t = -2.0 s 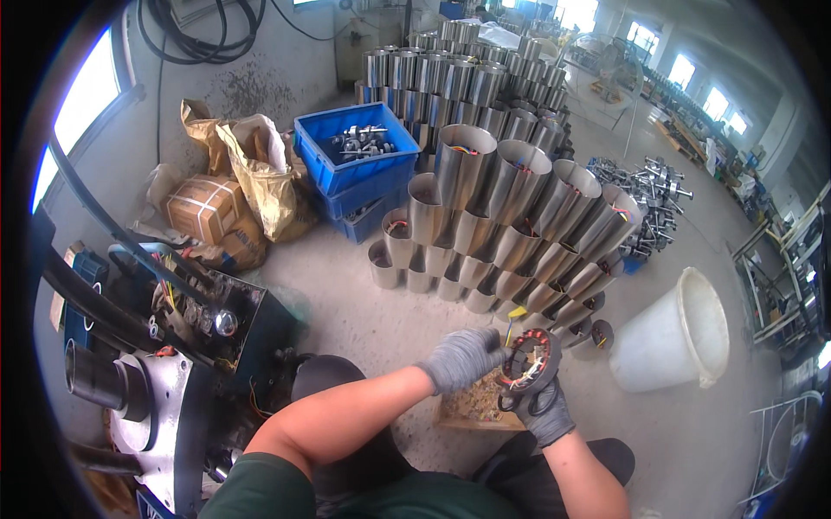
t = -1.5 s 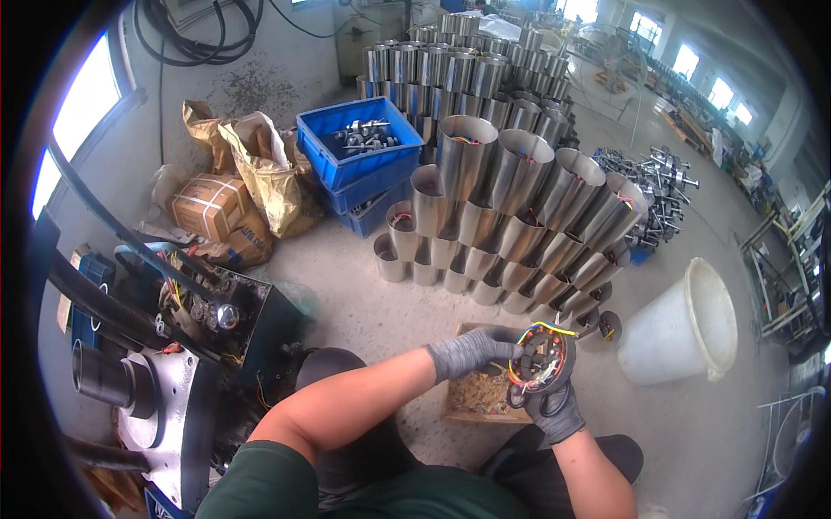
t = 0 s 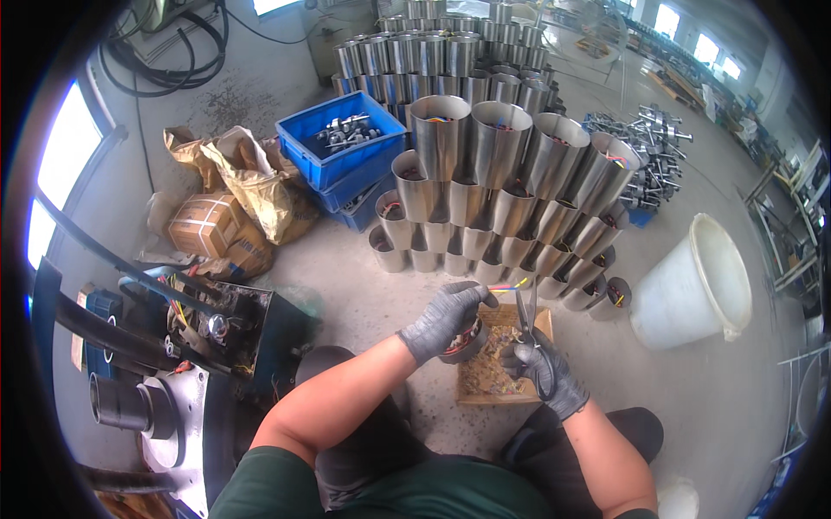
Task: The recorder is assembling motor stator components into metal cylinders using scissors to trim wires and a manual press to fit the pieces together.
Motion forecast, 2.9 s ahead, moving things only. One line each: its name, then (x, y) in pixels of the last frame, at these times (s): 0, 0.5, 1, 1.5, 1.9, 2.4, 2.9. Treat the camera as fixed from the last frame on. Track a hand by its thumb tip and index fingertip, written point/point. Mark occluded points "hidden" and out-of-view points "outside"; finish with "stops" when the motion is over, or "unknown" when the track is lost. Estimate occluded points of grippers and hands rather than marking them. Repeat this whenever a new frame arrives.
ring-shaped motor stator with colored wires: (464, 341) (472, 347) (471, 352) (473, 353) (476, 359) (468, 359) (469, 367)
black-handled scissors: (527, 337) (521, 355) (506, 370) (511, 363) (510, 366) (522, 361) (517, 357)
left hand: (483, 292)/(489, 302) (489, 309)/(492, 310) (496, 324)/(494, 322) (496, 320)/(494, 320) (499, 323)/(499, 323) (496, 332)/(496, 325) (500, 349)/(501, 342)
right hand: (519, 346)/(518, 327) (514, 363)/(507, 361) (502, 381)/(502, 382) (499, 372)/(496, 365) (498, 366)/(494, 365) (510, 367)/(506, 363) (510, 369)/(504, 368)

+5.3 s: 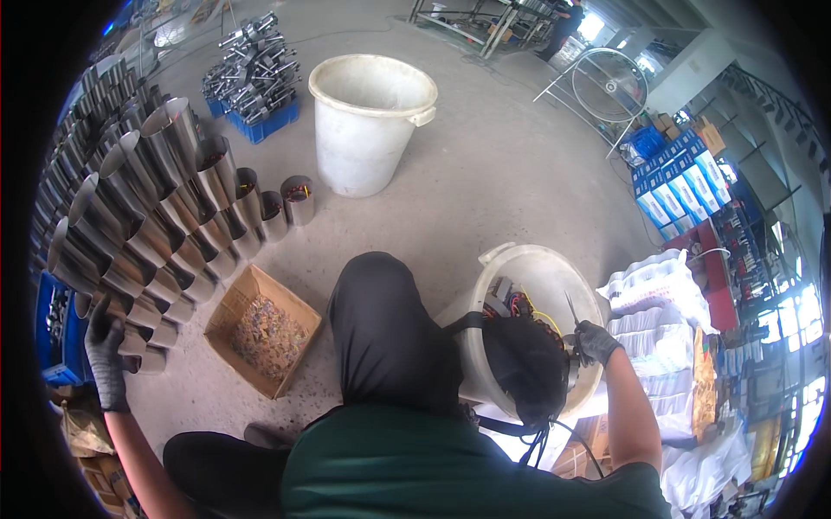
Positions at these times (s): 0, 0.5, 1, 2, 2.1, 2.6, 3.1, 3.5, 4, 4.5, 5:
ring-shaped motor stator with colored wires: hidden hidden hidden (563, 306) (586, 277) (463, 177) (215, 305) (222, 335) (221, 340) (226, 343) (211, 289)
black-handled scissors: (579, 332) (570, 334) (570, 301) (580, 280) (603, 254) (514, 146) (227, 264) (234, 299) (227, 300) (237, 304) (247, 310)
left hand: (118, 324)/(110, 301) (169, 320)/(168, 297) (177, 322)/(175, 310) (192, 332)/(189, 319) (191, 333)/(189, 319) (205, 323)/(211, 305) (207, 325)/(212, 314) (237, 336)/(230, 321) (247, 339)/(230, 314) (233, 337)/(228, 318) (166, 333)/(182, 324)
right hand: (571, 338)/(571, 337) (561, 337)/(565, 330) (572, 318)/(571, 303) (579, 292)/(582, 281) (605, 266)/(609, 252) (487, 170)/(485, 146) (227, 294)/(216, 291) (227, 322)/(224, 321) (222, 325)/(218, 325) (232, 335)/(223, 323) (232, 290)/(220, 296)

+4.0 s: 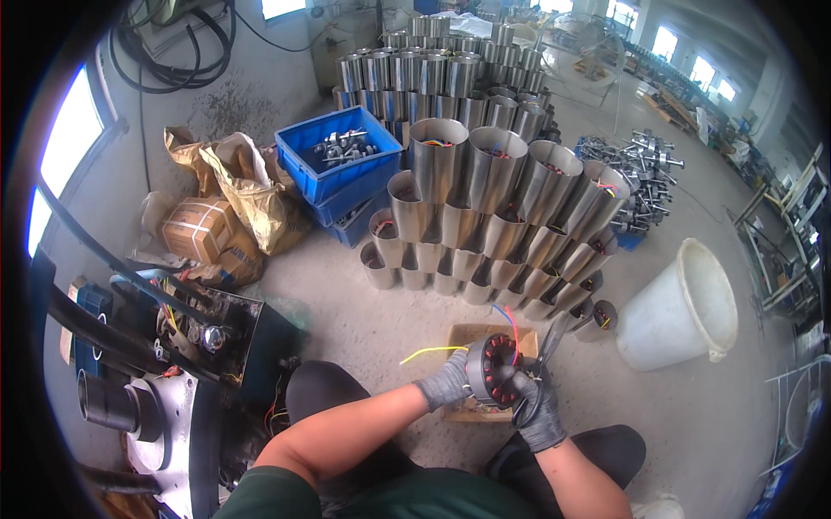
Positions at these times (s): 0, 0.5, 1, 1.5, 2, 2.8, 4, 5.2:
ring-shaped motor stator with colored wires: (493, 370) (491, 374) (543, 346) (411, 365) (438, 389) (423, 377) (428, 383) (414, 374)
black-handled scissors: (540, 363) (534, 367) (535, 378) (526, 369) (507, 371) (508, 393) (497, 390) (505, 382)
left hand: (507, 390)/(515, 362) (503, 378)/(511, 362) (490, 334)/(505, 343) (482, 320)/(493, 322) (490, 348)/(486, 344) (472, 374)/(468, 371) (484, 368)/(479, 365) (460, 374)/(451, 374)
right hand: (519, 372)/(509, 363) (506, 379)/(506, 361) (543, 356)/(528, 347) (507, 375)/(511, 366) (492, 382)/(494, 365) (490, 398)/(498, 380) (500, 381)/(484, 390) (491, 399)/(505, 365)

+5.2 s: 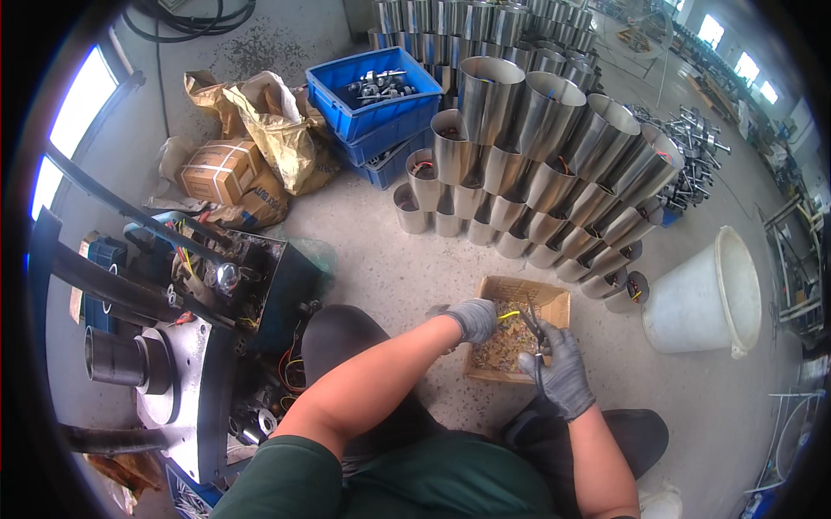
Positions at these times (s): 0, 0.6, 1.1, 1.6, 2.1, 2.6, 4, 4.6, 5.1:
ring-shaped motor stator with colored wires: (443, 324) (444, 326) (450, 336) (433, 307) (340, 326) (325, 293) (205, 461) (189, 417) (194, 409)
black-handled scissors: (540, 343) (541, 351) (553, 340) (579, 347) (524, 347) (523, 304) hidden hidden hidden
left hand: (491, 329)/(482, 328) (480, 340)/(475, 339) (499, 327)/(487, 322) (436, 258)/(443, 259) (351, 235)/(368, 232) (353, 221)/(359, 213) (138, 393)/(142, 382) (152, 437)/(147, 437) (189, 421)/(189, 427)
right hand: (524, 359)/(543, 324) (525, 352)/(527, 345) (545, 344)/(541, 341) (557, 342)/(558, 345) (528, 353)/(536, 343) (520, 314)/(529, 302) (435, 313)/(437, 309) (417, 259)/(404, 260) (193, 337)/(182, 335)

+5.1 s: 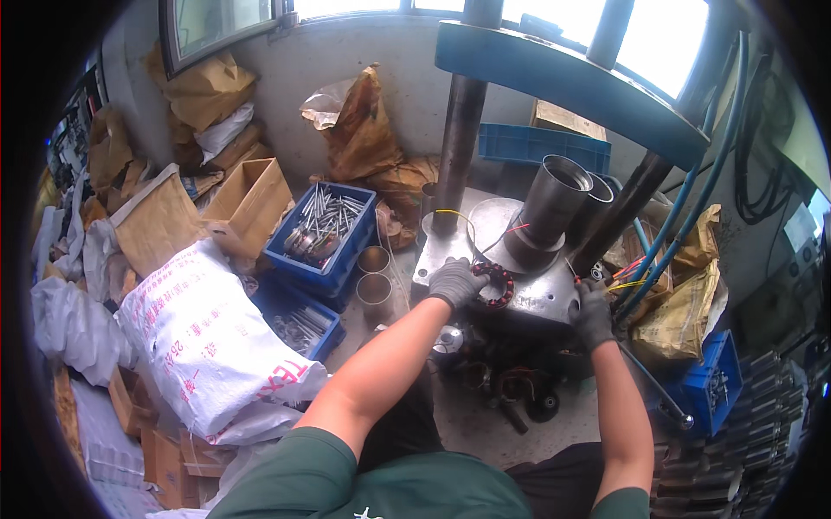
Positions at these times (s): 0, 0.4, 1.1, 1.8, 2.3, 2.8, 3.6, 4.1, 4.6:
ring-shaped motor stator with colored wires: (491, 285) (493, 286) (556, 314) (534, 294) (534, 287) (516, 278) (536, 319) (541, 322) (537, 316)
orange-handled screwdriver: (576, 282) (575, 293) (587, 313) (604, 340) (559, 343) (587, 352) (581, 356) (581, 361) (610, 347)
left hand: (478, 278)/(461, 268) (482, 274)/(469, 273) (542, 290)/(550, 298) (546, 307)/(557, 307) (542, 292)/(555, 293) (531, 284)/(551, 291) (553, 328)/(564, 316) (555, 339)/(564, 313) (556, 335)/(562, 307)
right hand: (571, 302)/(572, 289) (573, 287)/(572, 276) (588, 316)/(587, 303) (587, 330)/(598, 317) (541, 338)/(557, 327) (569, 361)/(577, 339) (570, 355)/(581, 336) (573, 361)/(578, 342) (619, 344)/(611, 333)

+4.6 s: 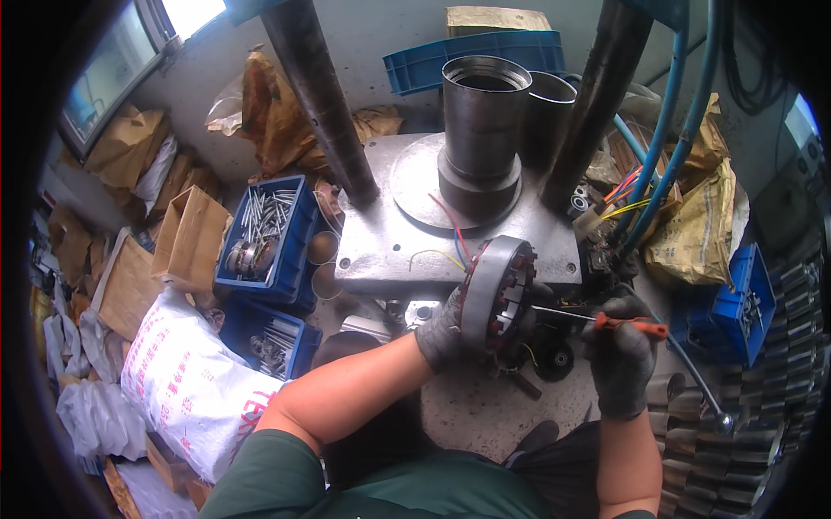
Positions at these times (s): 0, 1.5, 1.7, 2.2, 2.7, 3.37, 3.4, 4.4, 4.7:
ring-shaped motor stator with colored wires: (497, 293) (535, 275) (522, 258) (527, 258) (528, 256) stops
orange-handled screwdriver: (613, 323) (605, 292) (593, 302) (555, 295) (537, 324) (549, 313) (547, 315) (564, 306) (580, 305)
left hand: (530, 315)/(533, 273) (518, 282)/(503, 249) (500, 269)/(496, 236) (502, 269)/(510, 219) (500, 278)/(512, 219) (507, 288)/(503, 220) (508, 290)/(502, 221) (512, 278)/(504, 212) (513, 284)/(506, 214)
right hand: (624, 327)/(611, 306) (593, 291)/(590, 275) (608, 288)/(593, 280) (546, 303)/(555, 286) (528, 324)/(530, 300) (533, 314)/(540, 299) (530, 315)/(538, 300) (571, 317)/(567, 295) (594, 310)/(589, 298)

